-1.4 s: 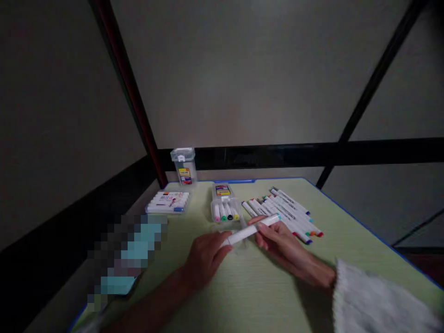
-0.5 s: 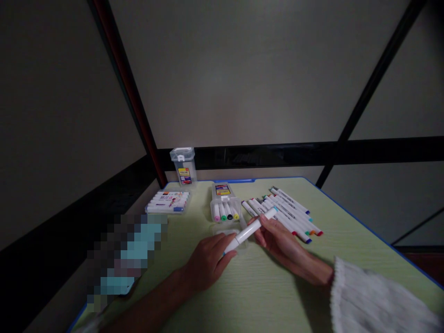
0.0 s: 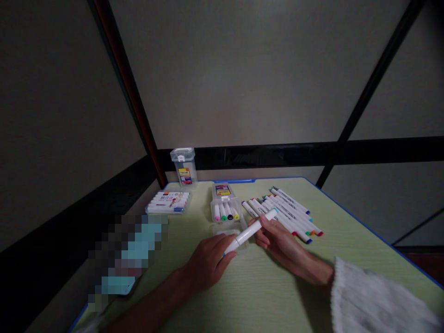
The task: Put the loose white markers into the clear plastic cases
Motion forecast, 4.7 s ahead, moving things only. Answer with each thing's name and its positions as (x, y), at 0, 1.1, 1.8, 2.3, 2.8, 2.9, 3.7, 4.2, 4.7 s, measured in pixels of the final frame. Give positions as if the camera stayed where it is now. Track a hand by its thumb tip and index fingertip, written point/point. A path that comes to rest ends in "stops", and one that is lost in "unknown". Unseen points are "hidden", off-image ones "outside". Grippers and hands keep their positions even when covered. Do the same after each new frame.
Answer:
white marker with teal ends: (250, 231) (253, 231) (254, 237) (255, 240) (254, 241) (254, 241) (249, 236) (251, 230) (252, 225)
left hand: (233, 253)/(239, 238) (233, 251)/(242, 244) (230, 251)/(235, 244) (233, 259)/(239, 249) (236, 263)/(243, 252) (236, 265)/(244, 253) (232, 258)/(236, 246) (228, 245)/(232, 237) (226, 239)/(231, 231)
right hand: (261, 215)/(253, 229) (255, 224)/(258, 233) (260, 232)/(258, 230) (262, 235)/(259, 232) (261, 238)/(257, 229) (261, 237)/(257, 228) (261, 225)/(259, 224) (260, 223)/(256, 221) (282, 206)/(261, 217)

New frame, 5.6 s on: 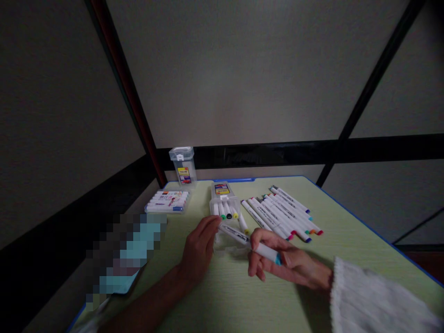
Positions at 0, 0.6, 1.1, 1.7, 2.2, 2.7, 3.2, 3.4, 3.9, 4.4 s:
white marker with teal ends: (248, 241) (243, 243) (240, 225) (240, 220) (240, 220) (239, 220) (238, 220) (236, 218) (235, 216) (233, 214)
left hand: (214, 229)/(225, 220) (218, 233)/(228, 221) (222, 236)/(232, 226) (227, 245)/(238, 232) (235, 268)/(249, 249) (241, 272)/(256, 252) (235, 261)/(252, 248) (234, 258)/(249, 246) (233, 256)/(247, 244) (232, 253)/(246, 238)
right hand: (286, 262)/(255, 250) (276, 279)/(249, 255) (260, 255)/(244, 236) (252, 240)/(240, 227) (252, 233)/(239, 223) (252, 233)/(238, 222) (249, 234)/(236, 222) stops

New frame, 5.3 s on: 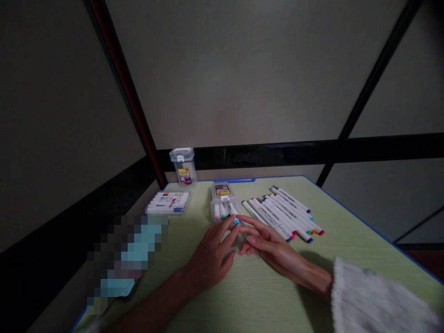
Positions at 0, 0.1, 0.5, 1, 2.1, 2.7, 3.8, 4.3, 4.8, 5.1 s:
left hand: (229, 250)/(242, 226) (229, 250)/(242, 226) (230, 250)/(243, 230) (231, 250)/(242, 236) (230, 250)/(240, 236) (230, 251)/(241, 235) (230, 252)/(240, 234) (230, 251)/(240, 238) (232, 252)/(242, 245) (232, 253)/(243, 247)
right hand: (248, 239)/(237, 218) (247, 239)/(236, 217) (247, 240)/(237, 218) (247, 240)/(241, 223) (246, 239)/(238, 219) (245, 241)/(237, 218) (251, 223)/(250, 230) (265, 227)/(259, 228) (267, 228)/(258, 221) (266, 229)/(258, 223)

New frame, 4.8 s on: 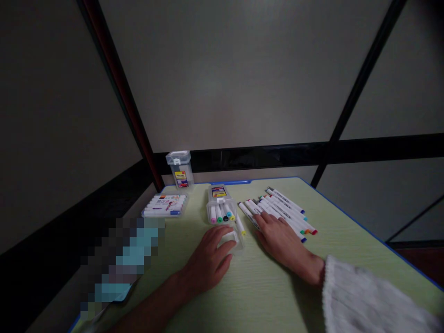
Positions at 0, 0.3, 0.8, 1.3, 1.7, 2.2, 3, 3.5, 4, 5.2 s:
white marker with purple ends: (250, 216) (251, 216) (252, 218) (250, 222) (250, 222) (258, 218) (260, 235) (254, 235) (255, 239) (252, 239)
left hand: (228, 254)/(238, 246) (228, 254)/(239, 249) (228, 254)/(239, 250) (229, 256)/(239, 252) (230, 257)/(240, 253) (231, 260)/(244, 250) (240, 279)/(247, 264) (232, 270)/(241, 256) (230, 273)/(242, 260) (229, 268)/(241, 253)
right hand: (262, 230)/(254, 222) (262, 231)/(254, 225) (263, 233)/(252, 225) (264, 239)/(252, 228) (262, 245)/(250, 229) (257, 236)/(257, 208) (243, 252)/(250, 248) (253, 228)/(250, 233) (260, 222)/(256, 229) (259, 225)/(258, 227)

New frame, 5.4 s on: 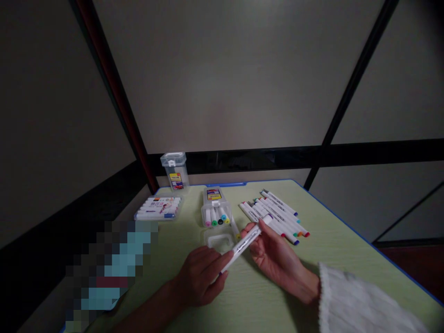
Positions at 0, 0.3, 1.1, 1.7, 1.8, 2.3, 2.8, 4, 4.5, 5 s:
white marker with purple ends: (244, 244) (243, 245) (238, 246) (238, 246) (238, 246) (238, 251) (238, 253) (237, 268) (233, 263) (227, 252)
left hand: (223, 272)/(235, 255) (221, 273)/(234, 259) (225, 265)/(227, 253) (225, 261)/(226, 253) (227, 264)/(226, 255) (226, 270)/(227, 261) (227, 275)/(229, 268) (234, 297)/(239, 283) (233, 287)/(240, 279) (232, 277)/(237, 268)
right hand: (257, 223)/(251, 230) (255, 225)/(250, 231) (250, 228)/(246, 229) (252, 227)/(243, 230) (252, 225)/(240, 235) (247, 231)/(238, 238) (246, 235)/(238, 240) (239, 257)/(230, 245) (236, 261)/(223, 244) (234, 270)/(219, 259)

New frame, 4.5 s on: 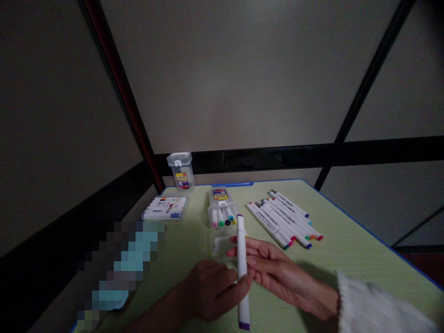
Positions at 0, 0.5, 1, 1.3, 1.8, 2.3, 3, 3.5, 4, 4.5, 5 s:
white marker with purple ends: (242, 265) (236, 254) (231, 245) (229, 239) (228, 236) (227, 235) (226, 225) (225, 221) (224, 219) stops
left hand: (242, 290)/(249, 282) (241, 280)/(246, 271) (235, 266)/(240, 252) (232, 259)/(238, 247) (238, 273)/(235, 238) (229, 269)/(230, 254) (225, 250)/(231, 236) (222, 249)/(228, 230) (221, 247)/(227, 226) (220, 246)/(225, 223) (220, 246)/(227, 227)
right hand: (246, 264)/(231, 245) (244, 273)/(227, 261) (245, 273)/(228, 259) (246, 275)/(228, 253) (247, 273)/(227, 248) (246, 275)/(227, 248) (250, 274)/(231, 242) (249, 268)/(233, 238) (249, 266)/(232, 235) (247, 266)/(232, 236) (248, 269)/(232, 238)

